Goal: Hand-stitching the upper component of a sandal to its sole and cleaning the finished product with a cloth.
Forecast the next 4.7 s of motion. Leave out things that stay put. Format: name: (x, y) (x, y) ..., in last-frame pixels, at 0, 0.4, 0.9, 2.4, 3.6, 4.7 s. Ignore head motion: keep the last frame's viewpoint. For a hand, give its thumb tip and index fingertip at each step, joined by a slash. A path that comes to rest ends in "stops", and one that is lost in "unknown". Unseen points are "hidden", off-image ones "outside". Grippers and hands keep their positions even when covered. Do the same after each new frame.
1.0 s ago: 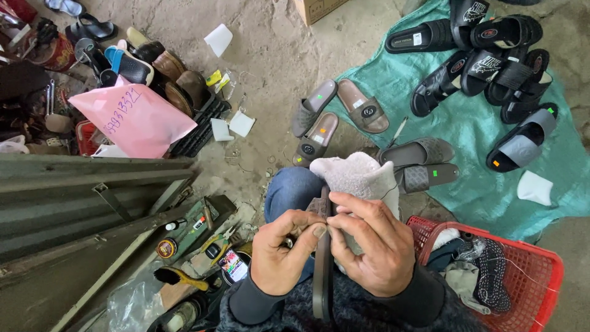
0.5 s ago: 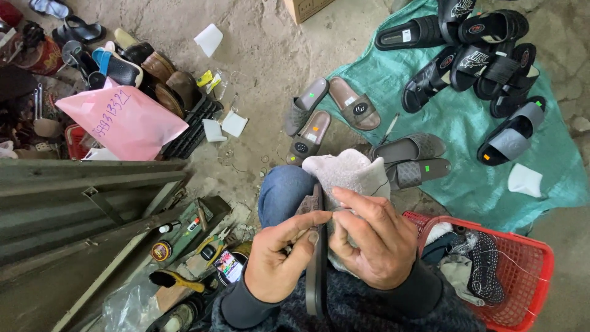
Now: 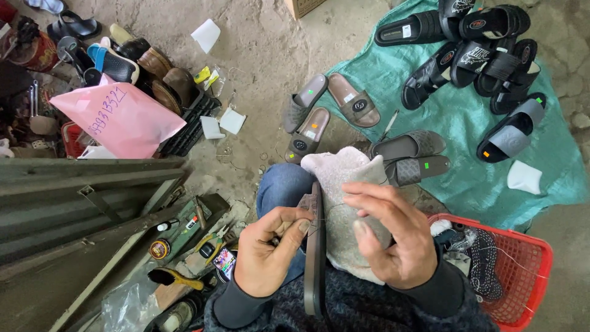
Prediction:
grey-brown slide sandal: (314, 249) (315, 250) (315, 248) (319, 248) (389, 255) (407, 251)
dark stitching thread: (330, 221) (329, 224) (335, 205) hidden hidden hidden
left hand: (303, 227)/(310, 220) (310, 230)/(316, 226) (312, 233)/(318, 228) (246, 257)/(247, 238) (328, 225)/(323, 237) (347, 225)/(334, 221)
right hand: (360, 224)/(347, 203) (339, 228)/(335, 218) (383, 245)/(390, 257) (317, 279)/(325, 237) (369, 287)/(402, 225) (387, 281)/(414, 219)

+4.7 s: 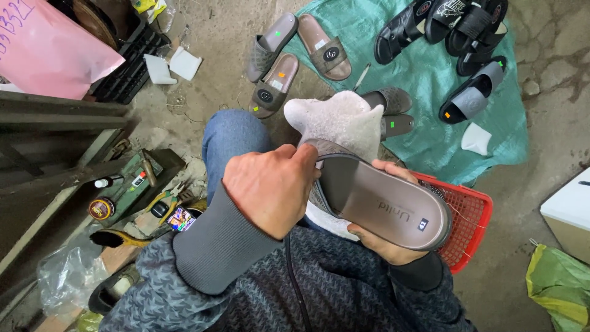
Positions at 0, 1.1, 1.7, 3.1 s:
grey-brown slide sandal: (376, 198) (352, 199) (285, 207) (282, 196)
wooden-handled stitching awl: hidden hidden (212, 192) (227, 180)
left hand: (315, 172)/(301, 168) (298, 192)/(285, 189) (228, 195)/(225, 188) (225, 184)/(233, 160)
right hand: (354, 229)/(386, 165) (339, 221)/(362, 175) (291, 215)/(285, 188) (294, 223)/(284, 176)

